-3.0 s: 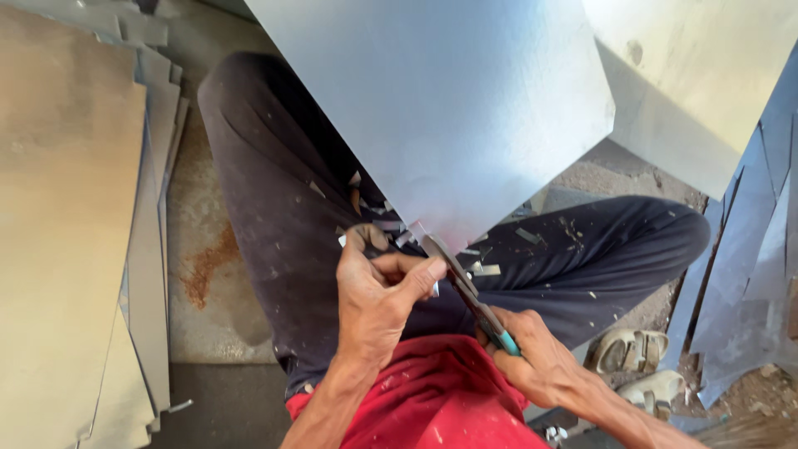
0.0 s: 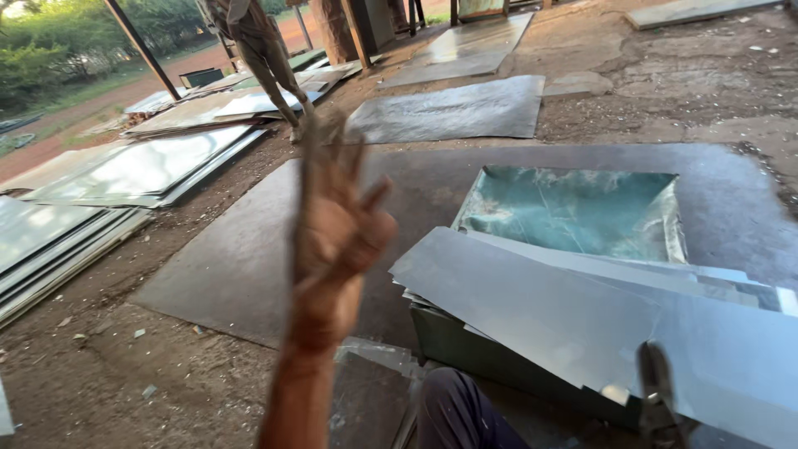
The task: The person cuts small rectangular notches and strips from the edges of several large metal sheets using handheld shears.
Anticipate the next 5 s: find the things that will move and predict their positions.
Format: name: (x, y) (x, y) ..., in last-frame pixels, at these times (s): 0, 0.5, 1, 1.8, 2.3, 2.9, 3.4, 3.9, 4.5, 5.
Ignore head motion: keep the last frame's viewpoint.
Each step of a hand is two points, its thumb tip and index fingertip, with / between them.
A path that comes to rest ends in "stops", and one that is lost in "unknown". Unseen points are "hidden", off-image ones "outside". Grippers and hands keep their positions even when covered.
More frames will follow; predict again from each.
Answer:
grey metal sheet: (530, 306) (530, 306) (530, 306) (587, 295) (607, 308) (577, 308) (537, 294) (512, 293) (516, 307) (512, 307)
left hand: (384, 227)/(308, 118) (522, 412)/(527, 424) (524, 363)/(536, 395) outside outside outside (611, 448)/(604, 431) (588, 437)/(593, 431) (593, 442)/outside (581, 437)/(561, 417)

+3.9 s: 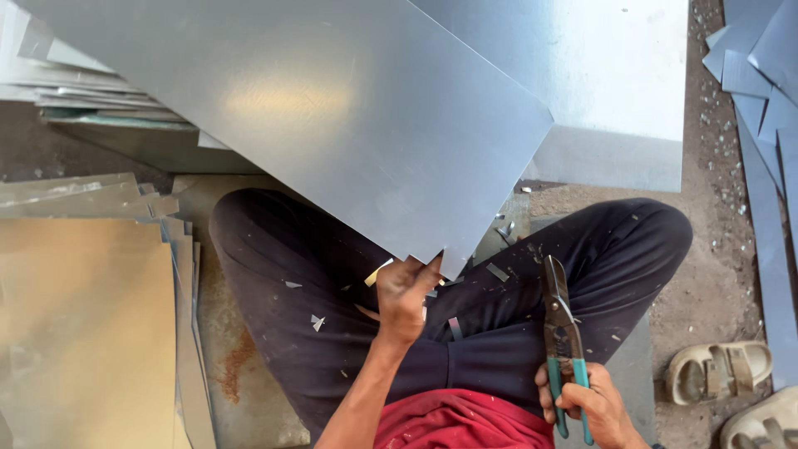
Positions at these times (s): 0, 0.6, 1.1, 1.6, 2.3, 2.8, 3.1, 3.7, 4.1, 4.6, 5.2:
teal-handled metal shears: (564, 343) (576, 339) (520, 327) (508, 320) (515, 315) (512, 307) (516, 312) (463, 287) (463, 281) (524, 289) (521, 336)
grey metal sheet: (324, 100) (337, 118) (336, 126) (304, 115) (120, 262) (120, 332) stops
shiny two-tone metal sheet: (586, 81) (586, 81) (586, 81) (586, 81) (586, 81) (586, 81) (494, 51) (537, 92) (521, 98) (537, 78) (457, 115)
left hand: (444, 261)/(448, 252) (445, 258)/(442, 272) (443, 280)/(415, 252) (404, 286)/(396, 262) (231, 265)/(220, 265) (185, 211)/(171, 198) (255, 181)/(257, 186) (357, 272)/(346, 271) (358, 276)/(332, 288) (350, 134)/(342, 190) (419, 243)/(425, 239)
right hand: (571, 397)/(549, 381) (586, 400)/(569, 383) (571, 386)/(532, 360) (542, 351)/(534, 340) (507, 352)/(502, 344) (506, 356)/(502, 348) (523, 354)/(516, 344) (525, 324)/(491, 310) (521, 311)/(485, 291) (573, 340)/(564, 329) (554, 400)/(544, 371)

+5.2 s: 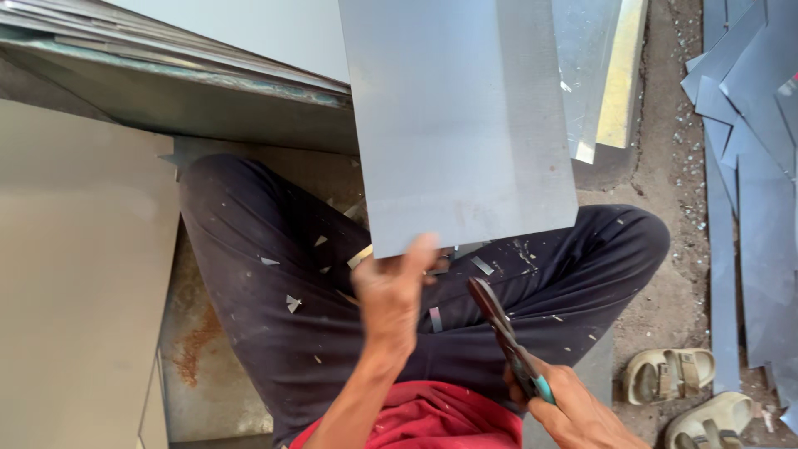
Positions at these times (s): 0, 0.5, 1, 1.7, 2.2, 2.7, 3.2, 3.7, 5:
teal-handled metal shears: (511, 343) (483, 312) (496, 314) (549, 323) (532, 317) (512, 334) (472, 306) (493, 330) (540, 318)
shiny two-tone metal sheet: (461, 106) (483, 122) (488, 115) (407, 139) (357, 157) (401, 132) (402, 137) (373, 128) (420, 134)
left hand: (429, 239)/(432, 235) (409, 253)/(415, 249) (410, 171)/(400, 219) (548, 247)/(544, 240) (531, 235)/(529, 237) (424, 272)/(409, 243) (420, 274)/(395, 225) (404, 268)/(387, 264) (571, 256)/(553, 239)
right hand: (539, 409)/(532, 380) (513, 372)/(498, 351) (531, 363)/(528, 356) (552, 388)/(535, 363) (522, 376)/(513, 370) (539, 408)/(497, 362) (511, 367)/(484, 344) (524, 379)/(520, 369) (527, 379)/(514, 361)

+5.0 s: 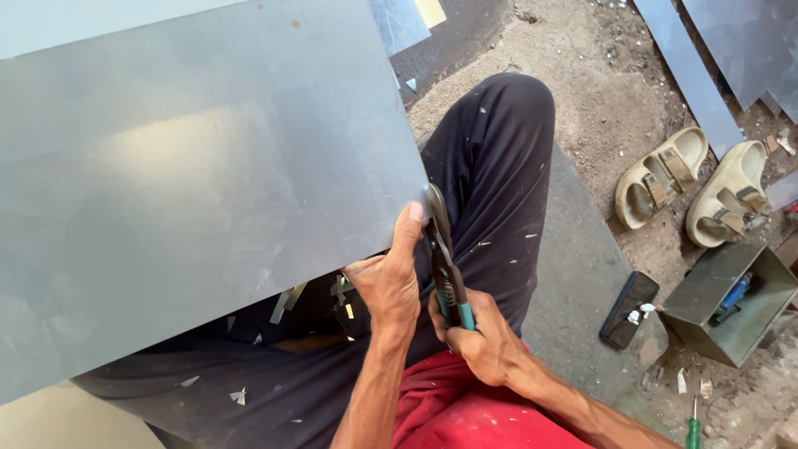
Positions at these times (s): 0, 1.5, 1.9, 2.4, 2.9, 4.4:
teal-handled metal shears: (446, 264) (404, 308) (325, 330) (321, 317) (396, 297) (403, 282)
shiny two-tone metal sheet: (199, 181) (154, 164) (110, 183) (101, 206) (131, 249) (153, 246)
left hand: (413, 207)/(391, 198) (199, 348)/(202, 340) (182, 354)/(181, 337) (173, 361)/(176, 340) (237, 306)/(278, 342) (272, 318)/(274, 304)
right hand: (454, 333)/(440, 319) (441, 367)/(425, 364) (367, 386)/(338, 359) (363, 367)/(353, 355) (430, 368)/(406, 340) (450, 321)/(444, 298)

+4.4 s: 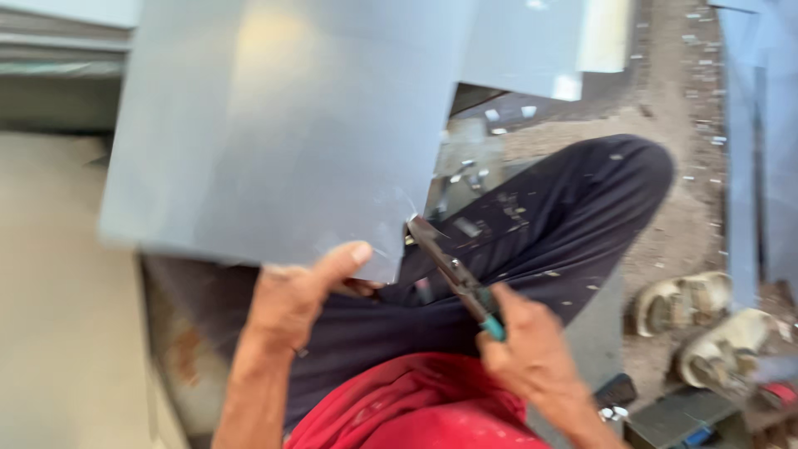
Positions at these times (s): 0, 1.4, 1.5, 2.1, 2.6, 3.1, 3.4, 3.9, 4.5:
teal-handled metal shears: (458, 277) (396, 255) (418, 262) (448, 275) (483, 318) (491, 300) (520, 302) (516, 306) (503, 308)
shiny two-tone metal sheet: (287, 125) (299, 56) (327, 61) (376, 76) (388, 71) (435, 26) (410, 23) (402, 71) (398, 74)
left hand: (361, 251)/(361, 239) (280, 229)/(269, 190) (313, 234)/(303, 197) (398, 236)/(378, 199) (400, 240)/(389, 203) (370, 252)/(381, 198) (333, 210)/(343, 187) (488, 239)/(499, 237) (492, 242)/(487, 230)
right hand: (491, 331)/(491, 308) (432, 312)/(431, 302) (460, 334)/(433, 309) (469, 341)/(460, 325) (497, 385)/(483, 369) (495, 361)/(480, 345) (503, 357)/(490, 336) (516, 374)/(497, 329) (509, 371)/(499, 349)

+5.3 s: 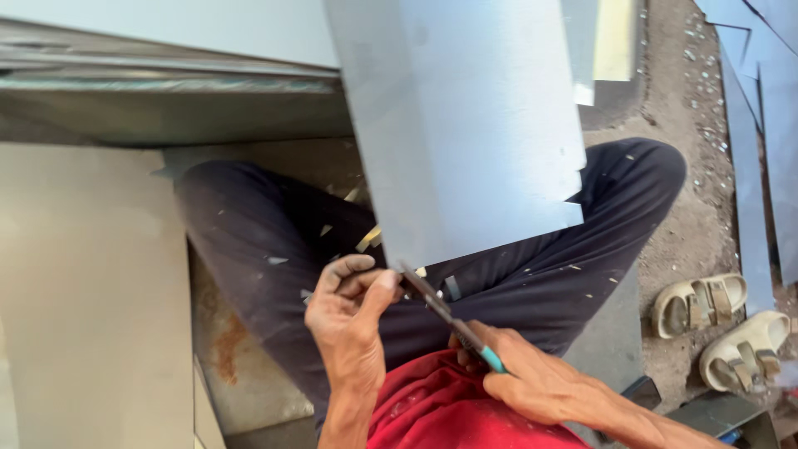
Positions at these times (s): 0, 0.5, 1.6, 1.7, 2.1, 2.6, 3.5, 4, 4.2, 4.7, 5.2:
teal-handled metal shears: (451, 318) (459, 320) (269, 321) (280, 312) (280, 317) (403, 271) (444, 303) (455, 294) (450, 295) (491, 316) (487, 292)
shiny two-tone metal sheet: (461, 125) (430, 96) (6, 351) (10, 358) (87, 345) stops
pale scratched metal sheet: (212, 27) (212, 27) (212, 27) (212, 27) (212, 27) outside (437, 82) (436, 103) (431, 104) (286, 166) (289, 175)
left hand: (387, 276)/(369, 259) (374, 203)/(357, 184) (146, 282)/(61, 269) (178, 269)/(102, 238) outside (68, 43)/(76, 48) (365, 253)/(350, 217) (343, 230)/(360, 251) (329, 190)/(341, 258) (431, 251)/(433, 241) (440, 238)/(440, 229)
right hand: (497, 383)/(462, 352) (481, 366)/(480, 362) (305, 372)/(287, 372) (310, 366)/(289, 364) (307, 366)/(284, 364) (440, 329)/(417, 305) (479, 385)/(461, 359) (485, 349)/(480, 339) (482, 352)/(484, 346) (506, 389)/(467, 339) (500, 363)/(464, 307)

